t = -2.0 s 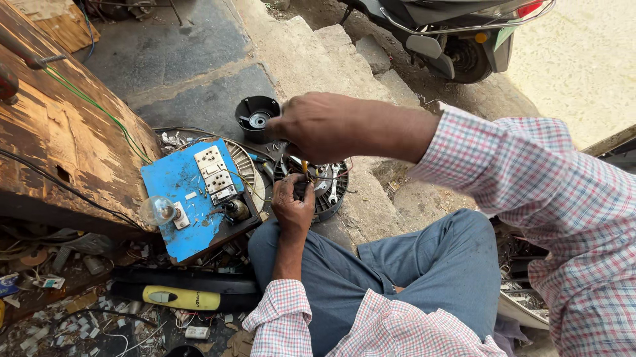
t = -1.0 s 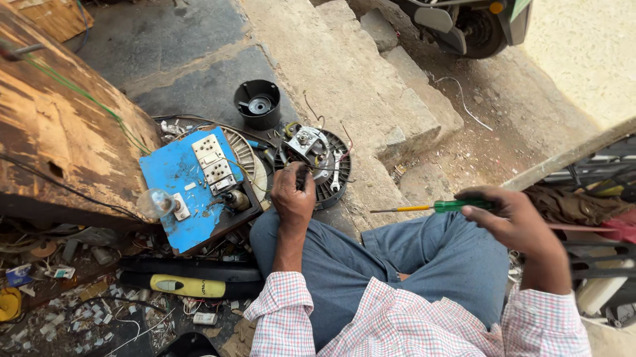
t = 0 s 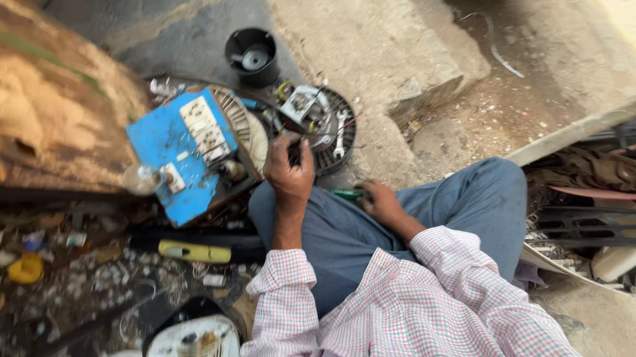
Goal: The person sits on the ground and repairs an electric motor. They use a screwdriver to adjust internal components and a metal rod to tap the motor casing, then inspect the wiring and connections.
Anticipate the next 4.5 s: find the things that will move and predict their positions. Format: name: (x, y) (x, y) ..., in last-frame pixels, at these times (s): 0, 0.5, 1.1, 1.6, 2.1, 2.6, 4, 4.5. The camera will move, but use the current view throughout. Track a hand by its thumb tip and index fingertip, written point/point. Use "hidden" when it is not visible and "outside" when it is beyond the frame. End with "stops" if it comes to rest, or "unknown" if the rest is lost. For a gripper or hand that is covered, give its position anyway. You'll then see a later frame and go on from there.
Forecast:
electric motor with wires: (305, 109) (305, 109) (305, 109) (304, 110) (294, 114) (306, 139) (346, 164) (345, 163)
dark ribbed plastic spool: (320, 134) (320, 134) (320, 134) (320, 134) (320, 131) (290, 113) (299, 135) (299, 135)
left hand: (303, 141)/(293, 135) (182, 141)/(184, 133) (280, 129)/(239, 97) (333, 137)/(278, 91) (320, 123)/(265, 96) (330, 165)/(275, 129) (359, 191)/(326, 142) (358, 184)/(327, 145)
right hand: (359, 198)/(356, 184) (366, 189)/(366, 176) (362, 191)/(363, 174) (360, 193)/(365, 172) (341, 146)/(336, 142) (321, 109)/(317, 111) (341, 191)/(347, 148) (336, 189)/(348, 149)

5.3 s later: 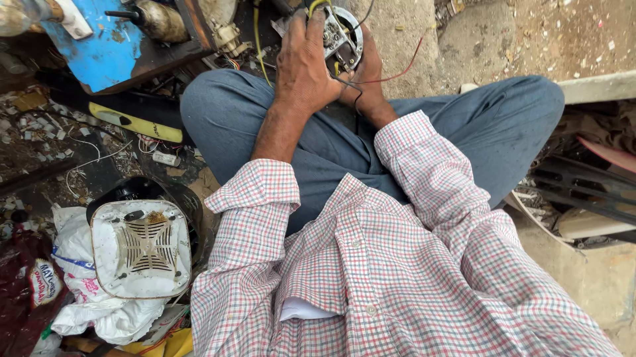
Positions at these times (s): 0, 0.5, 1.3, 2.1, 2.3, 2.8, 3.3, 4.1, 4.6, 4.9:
electric motor with wires: (337, 40) (339, 41) (342, 57) (365, 39) (373, 41) (373, 27) (357, 11) (369, 16) (377, 25) (373, 28)
left hand: (351, 75)/(319, 12) (350, 77)/(320, 13) (325, 80)/(309, 18) (317, 52)/(313, 4) (330, 58)/(321, 5) (331, 54)/(322, 4) (311, 33)/(331, 21) (312, 36)/(334, 23) (322, 36)/(333, 15) (321, 39)/(335, 20)
right hand: (320, 66)/(351, 15) (328, 83)/(353, 21) (354, 114)/(375, 17) (412, 76)/(438, 13) (417, 77)/(444, 16) (410, 56)/outside (369, 61)/outside (383, 86)/outside (387, 56)/outside (381, 76)/outside

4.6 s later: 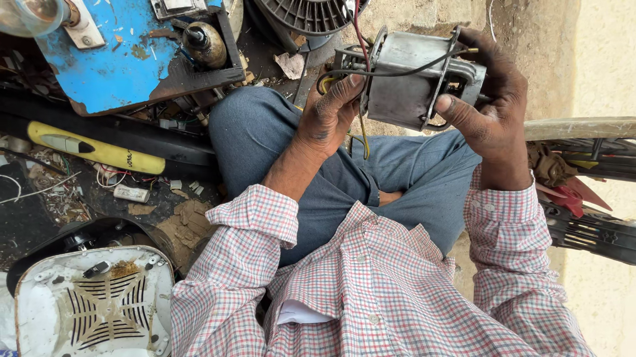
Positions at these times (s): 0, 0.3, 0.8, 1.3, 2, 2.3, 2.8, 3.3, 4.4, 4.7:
electric motor with wires: (409, 79) (410, 81) (414, 82) (416, 84) (419, 86) (420, 88) (419, 87) (418, 92) stops
left hand: (352, 81)/(352, 64) (352, 83)/(356, 69) (354, 88)/(357, 62) (360, 91)/(358, 60) (363, 96)/(362, 58) (365, 94)/(364, 57) (362, 88)/(363, 57) (365, 87)/(365, 60) (364, 79)/(374, 77) (363, 87)/(369, 72)
right hand: (438, 106)/(463, 34) (436, 121)/(468, 37) (437, 128)/(476, 40) (443, 124)/(480, 47) (443, 130)/(478, 66) (450, 125)/(480, 67) (449, 122)/(487, 60) (443, 134)/(482, 69) (434, 146)/(476, 68) (442, 141)/(484, 66)

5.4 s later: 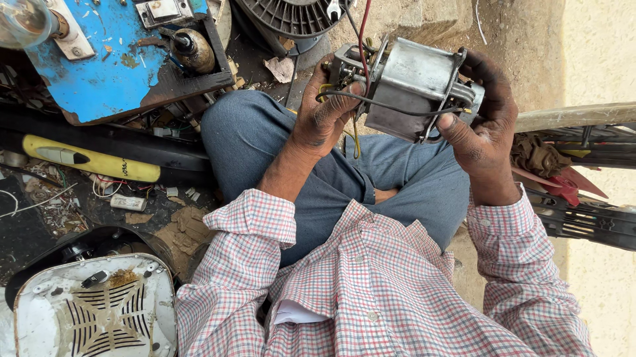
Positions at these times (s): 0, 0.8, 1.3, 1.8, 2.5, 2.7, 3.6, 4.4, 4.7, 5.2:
electric motor with wires: (405, 89) (386, 119) (378, 120) (376, 124) (363, 151) (364, 152) (379, 182) (366, 180) (363, 183) (394, 158)
left hand: (356, 93)/(352, 58) (406, 153)/(375, 74) (403, 153)/(378, 79) (398, 164)/(388, 78) (391, 202)/(405, 116) (397, 201)/(412, 118) (407, 235)/(429, 164) (400, 227)/(417, 150) (400, 220)/(413, 153) (391, 200)/(397, 136)
right hand: (444, 123)/(470, 62) (426, 148)/(395, 97) (415, 143)/(370, 91) (420, 130)/(360, 96) (384, 120)/(342, 122) (388, 121)/(345, 123) (383, 131)/(352, 147) (367, 136)/(340, 152) (361, 138)/(338, 153) (418, 126)/(360, 121)

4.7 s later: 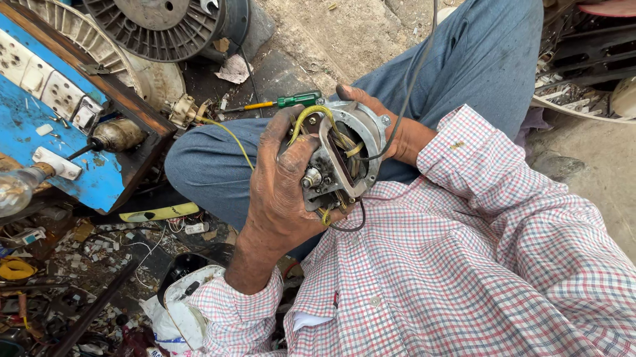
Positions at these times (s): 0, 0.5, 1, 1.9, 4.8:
electric motor with wires: (336, 155) (324, 132) (335, 132) (318, 71) (374, 62)
left hand: (364, 196)/(314, 133) (352, 174)/(302, 114) (373, 166)/(326, 111) (344, 103)/(305, 49) (324, 68)/(324, 61)
right hand: (345, 88)/(322, 119) (373, 56)/(313, 83) (350, 69)/(315, 86) (338, 47)/(316, 43) (399, 18)/(389, 9)

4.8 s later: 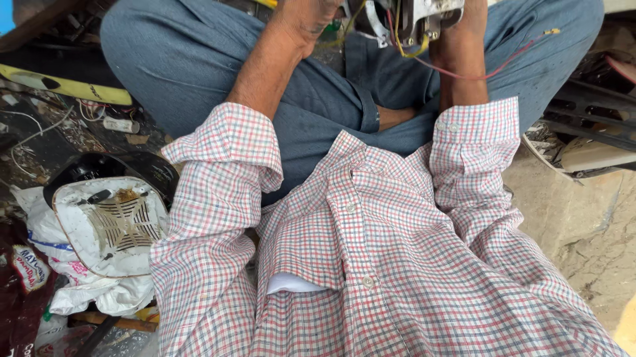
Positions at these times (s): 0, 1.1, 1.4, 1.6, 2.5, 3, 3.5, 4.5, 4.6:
electric motor with wires: (407, 18) (421, 25) (417, 26) (433, 13) (388, 24) (408, 13) outside outside outside
left hand: outside outside outside outside/(327, 6) (393, 85)/outside (309, 32)/outside outside (268, 165)/(250, 145) (274, 168)/(253, 146)
right hand: outside (412, 119)/outside (410, 81)/outside outside outside outside outside outside outside

